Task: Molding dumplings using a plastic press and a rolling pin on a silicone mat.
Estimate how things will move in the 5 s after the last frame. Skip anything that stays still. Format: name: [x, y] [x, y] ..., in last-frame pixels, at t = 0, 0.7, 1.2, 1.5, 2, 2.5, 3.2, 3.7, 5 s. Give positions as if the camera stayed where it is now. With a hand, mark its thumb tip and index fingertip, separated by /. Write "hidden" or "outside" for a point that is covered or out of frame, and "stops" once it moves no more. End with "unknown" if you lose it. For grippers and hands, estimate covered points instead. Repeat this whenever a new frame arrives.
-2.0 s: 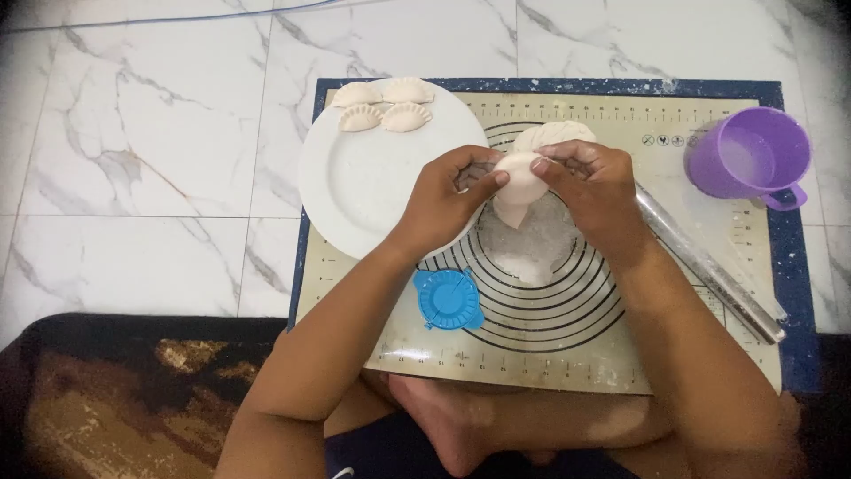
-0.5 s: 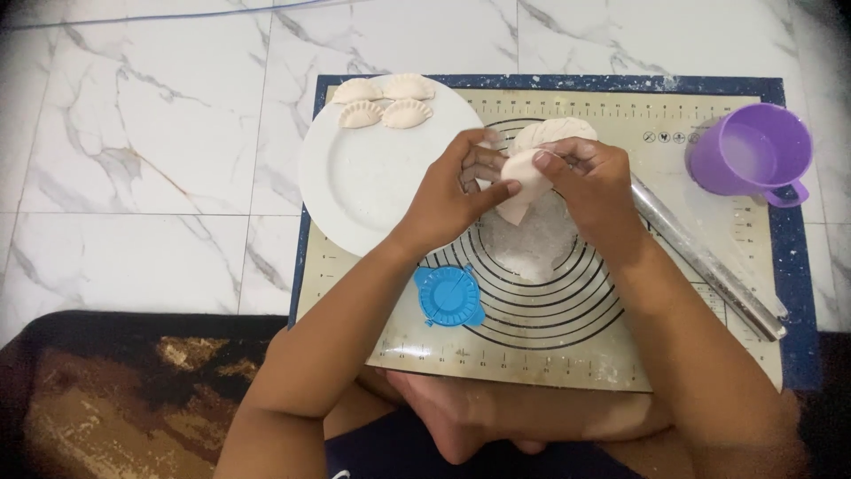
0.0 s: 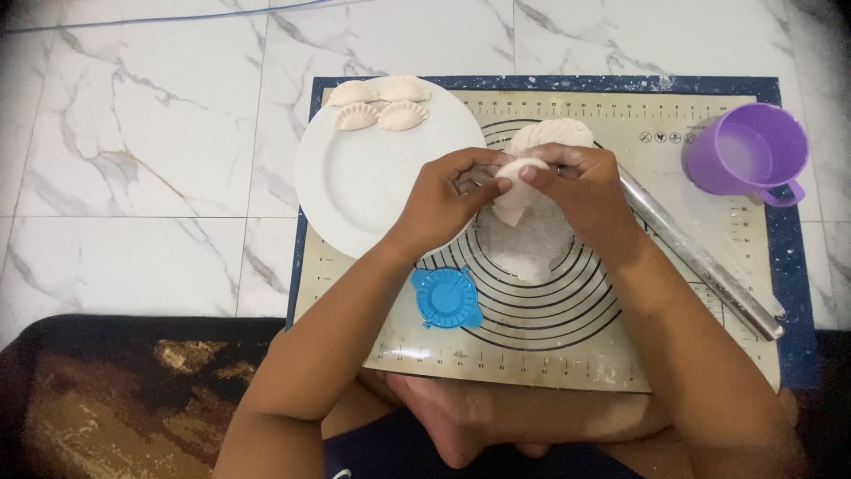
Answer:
round flat dough piece: [523, 182] [522, 181] [527, 183] [525, 182] [589, 235] [578, 281] stops
steel rolling pin: [683, 239] [683, 239] [683, 239] [683, 239] [683, 239] [668, 234] [552, 253] [585, 260] [627, 330]
left hand: [505, 186]/[503, 160] [503, 190]/[504, 163] [508, 193]/[505, 162] [504, 178]/[494, 134] [481, 155]/[481, 129] [505, 183]/[505, 153] [559, 289]/[562, 212] [542, 305]/[560, 237] [572, 271]/[572, 255]
right hand: [521, 168]/[521, 161] [512, 176]/[517, 169] [521, 166]/[523, 166] [530, 154]/[530, 158] [586, 251]/[578, 221] [688, 270]/[692, 234] [627, 277]/[604, 243] [610, 264]/[600, 216] [610, 327]/[617, 329]

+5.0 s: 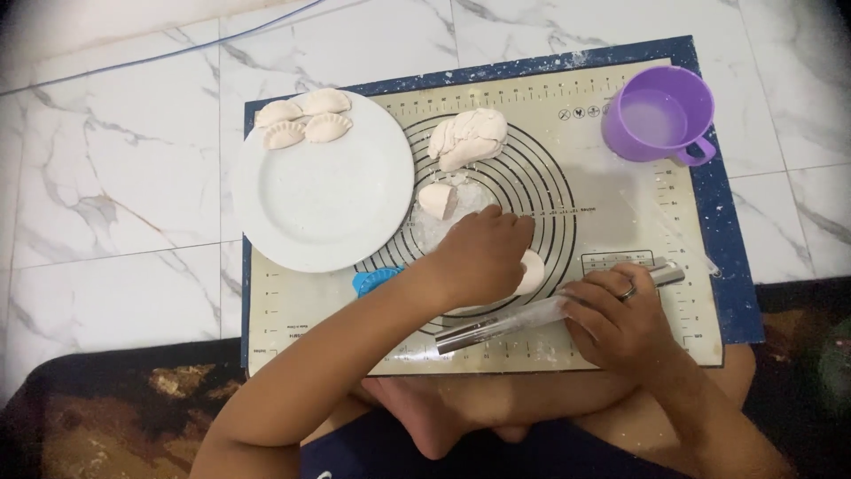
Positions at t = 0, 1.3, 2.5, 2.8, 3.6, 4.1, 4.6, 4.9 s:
steel rolling pin: [560, 307] [498, 237] [553, 312] [546, 324] [500, 239] [549, 262] [552, 292] [554, 313]
left hand: [515, 257]/[516, 241] [516, 266]/[507, 209] [515, 264]/[522, 247] [527, 281]/[533, 261] [520, 272]/[517, 212] [512, 314]/[523, 241] [520, 286]/[528, 242] [527, 268]/[522, 245]
right hand: [559, 306]/[561, 307] [569, 246]/[555, 225] [566, 320]/[557, 301] [563, 329]/[548, 313] [584, 264]/[560, 232] [548, 273]/[555, 214] [557, 307]/[548, 287] [564, 322]/[554, 306]

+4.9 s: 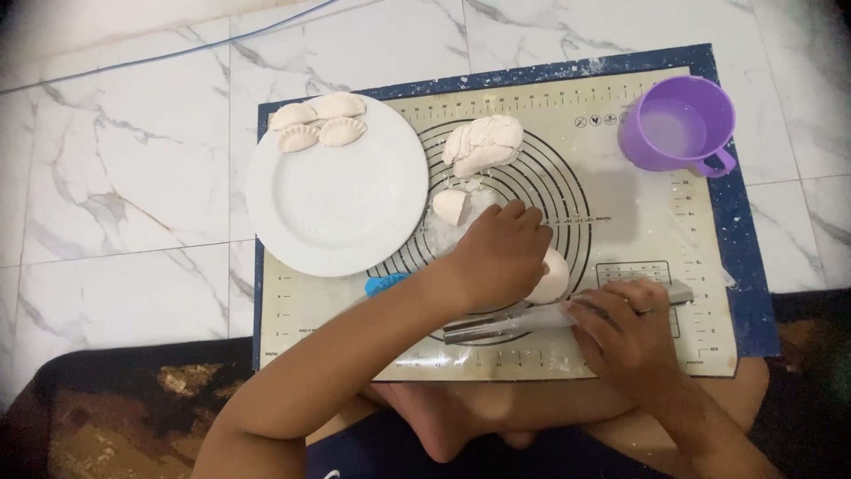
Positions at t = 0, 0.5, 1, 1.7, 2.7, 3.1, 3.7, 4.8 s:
steel rolling pin: [569, 313] [563, 336] [517, 242] [567, 291] [570, 323] [564, 314] [519, 240] [577, 282]
left hand: [541, 266]/[536, 243] [547, 323]/[557, 278] [532, 271]/[532, 220] [513, 340]/[532, 280] [548, 279]/[551, 254] [520, 293]/[513, 256] [522, 246]/[516, 216] [510, 360]/[537, 293]
right hand: [577, 321]/[567, 305] [581, 345]/[568, 327] [591, 266]/[576, 234] [554, 323]/[566, 256] [584, 328]/[575, 319] [605, 321]/[592, 302] [601, 260]/[583, 229] [565, 333]/[565, 267]

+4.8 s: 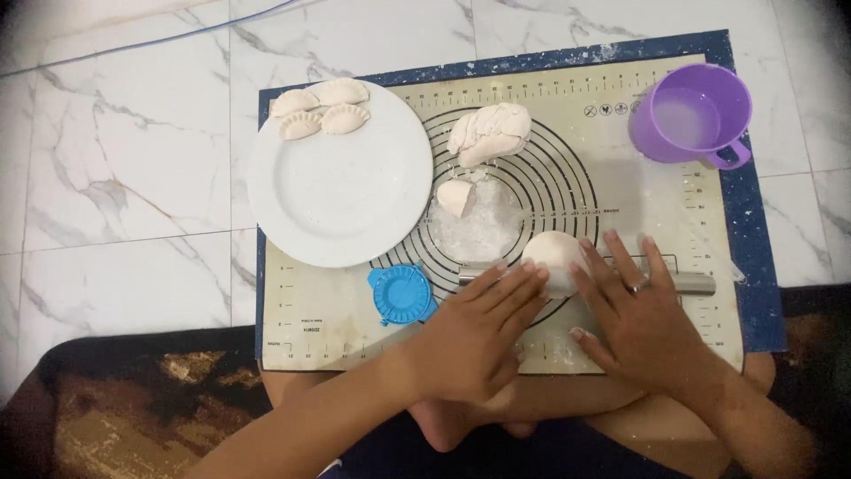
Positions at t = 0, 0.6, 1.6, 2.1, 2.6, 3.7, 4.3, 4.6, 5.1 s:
steel rolling pin: [586, 279] [589, 318] [529, 244] [573, 291] [582, 319] [532, 257] [571, 272] [569, 298] [575, 323]
left hand: [516, 359]/[545, 291] [552, 248]/[553, 230] [539, 278]/[540, 218] [512, 360]/[535, 288] [540, 271]/[536, 229] [536, 280]/[534, 225] [521, 317]/[538, 253] [511, 367]/[530, 299] [555, 267]/[548, 241]
right hand: [572, 331]/[573, 264] [600, 326]/[589, 309] [608, 268]/[587, 236] [563, 327]/[576, 251] [590, 328]/[573, 313] [604, 283]/[582, 254] [563, 299]/[567, 238] [566, 337]/[561, 283] [589, 326]/[575, 315]

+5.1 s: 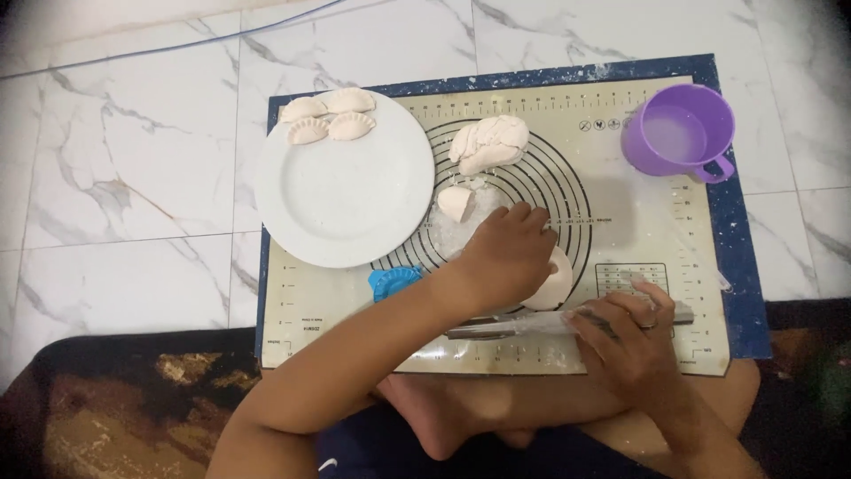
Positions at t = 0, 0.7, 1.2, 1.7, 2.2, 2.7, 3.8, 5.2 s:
steel rolling pin: [569, 322] [587, 342] [516, 246] [571, 268] [572, 306] [588, 325] [512, 237] [578, 310]
left hand: [551, 268]/[544, 243] [499, 317]/[521, 287] [537, 270]/[535, 219] [523, 323]/[528, 245] [512, 379]/[522, 318] [532, 289]/[520, 263] [527, 258]/[519, 211] [516, 280]/[523, 242]
right hand: [582, 325]/[569, 314] [609, 357]/[590, 332] [603, 272]/[579, 239] [558, 287]/[561, 226] [561, 366]/[563, 305] [592, 338]/[581, 322] [593, 265]/[565, 230] [584, 325]/[574, 305]

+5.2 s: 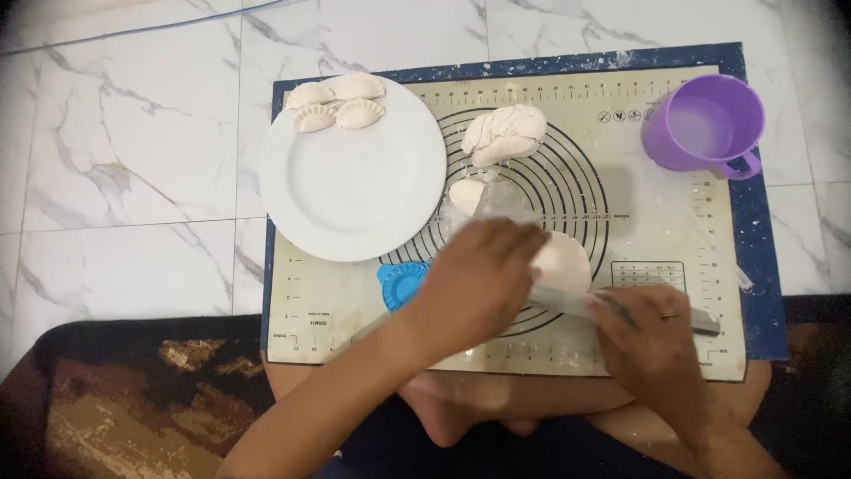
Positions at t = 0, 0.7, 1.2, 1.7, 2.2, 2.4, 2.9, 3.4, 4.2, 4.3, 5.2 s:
round flat dough piece: [556, 269] [556, 269] [556, 269] [556, 269] [556, 269] [556, 269] [554, 271] [562, 279] [534, 196] [532, 195] [525, 169]
steel rolling pin: [594, 305] [531, 250] [585, 285] [600, 303] [641, 207] stops
blue plastic dumpling press: [408, 287] [408, 287] [408, 287] [408, 287] [408, 287] [419, 292] [428, 278] [483, 200] [507, 169] [511, 168] [510, 160]
left hand: [534, 273]/[543, 235] [534, 289]/[533, 220] [527, 330]/[546, 250] [490, 352]/[490, 309] [412, 288]/[386, 260] [412, 284]/[389, 261] [421, 273]/[408, 258] [476, 192]/[461, 166] [485, 182]/[494, 168] stops
right hand: [597, 320]/[590, 300] [608, 276]/[588, 242] [566, 306]/[574, 239] [600, 320]/[590, 293] [646, 219]/[645, 179] [592, 251]/[587, 221] [567, 252]/[578, 232] [575, 282]/[568, 263] [558, 193]/[549, 169] [550, 192]/[543, 166] [530, 174]/[551, 90]

